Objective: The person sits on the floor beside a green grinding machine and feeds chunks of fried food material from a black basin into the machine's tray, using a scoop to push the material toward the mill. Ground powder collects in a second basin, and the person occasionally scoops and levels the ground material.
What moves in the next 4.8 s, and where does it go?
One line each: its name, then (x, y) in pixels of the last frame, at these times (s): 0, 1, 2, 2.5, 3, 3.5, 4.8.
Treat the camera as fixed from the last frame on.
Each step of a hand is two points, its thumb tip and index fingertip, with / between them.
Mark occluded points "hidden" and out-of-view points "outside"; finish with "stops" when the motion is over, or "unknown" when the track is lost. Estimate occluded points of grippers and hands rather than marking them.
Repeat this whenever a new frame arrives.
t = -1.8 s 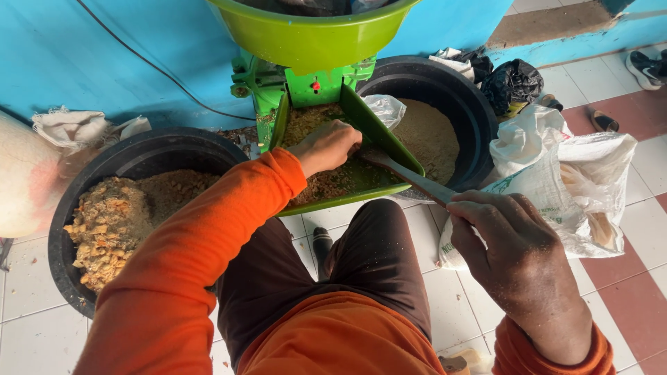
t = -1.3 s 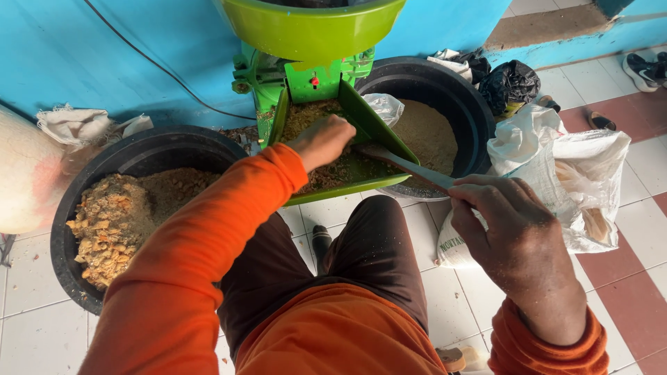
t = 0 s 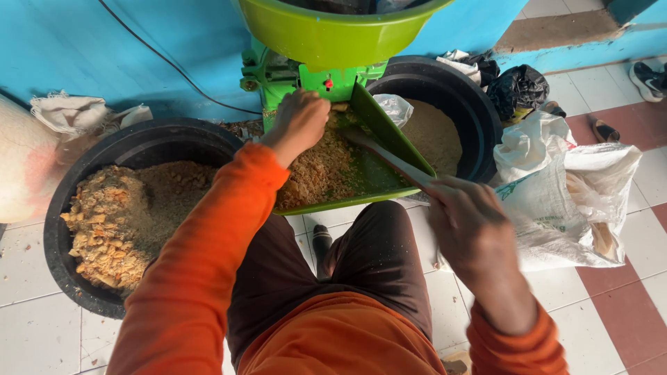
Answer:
long wooden spatula: (398, 164) (398, 158) (365, 148) (362, 137) (345, 142) (373, 147) (354, 145)
left hand: (319, 114)/(317, 119) (313, 140)/(310, 146) (313, 160)/(311, 151) (312, 162)/(320, 143) (311, 156)/(305, 158) (330, 149)/(320, 135) (310, 155)/(297, 169)
right hand: (431, 199)/(431, 187) (447, 190)/(449, 176) (391, 174)/(391, 164) (378, 166)/(378, 158) (370, 172)/(370, 164) (407, 183)/(406, 174) (372, 174)/(372, 164)

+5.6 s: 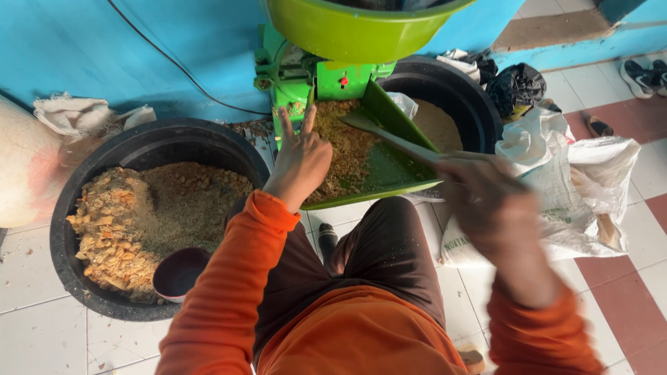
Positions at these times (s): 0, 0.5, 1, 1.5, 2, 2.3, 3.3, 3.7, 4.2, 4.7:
long wooden spatula: (401, 144) (385, 136) (425, 161) (399, 141) (388, 140) (373, 136) (436, 160) (388, 148) (366, 140) (389, 136)
left hand: (311, 152)/(310, 166) (317, 150)/(318, 155) (346, 102)/(343, 108) (331, 151)/(330, 147) (327, 150)/(326, 148) (327, 155)/(321, 160) (341, 112)/(339, 114) (315, 142)/(316, 150) (310, 146)/(310, 155) (331, 135)/(328, 129)
right hand: (445, 176)/(446, 166) (402, 168)/(402, 161) (470, 206)/(474, 194) (425, 177)/(427, 167) (408, 173)/(409, 163) (383, 166)/(383, 155) (480, 202)/(483, 191) (413, 184)/(415, 172) (379, 178)/(381, 166) (402, 169)/(404, 158)

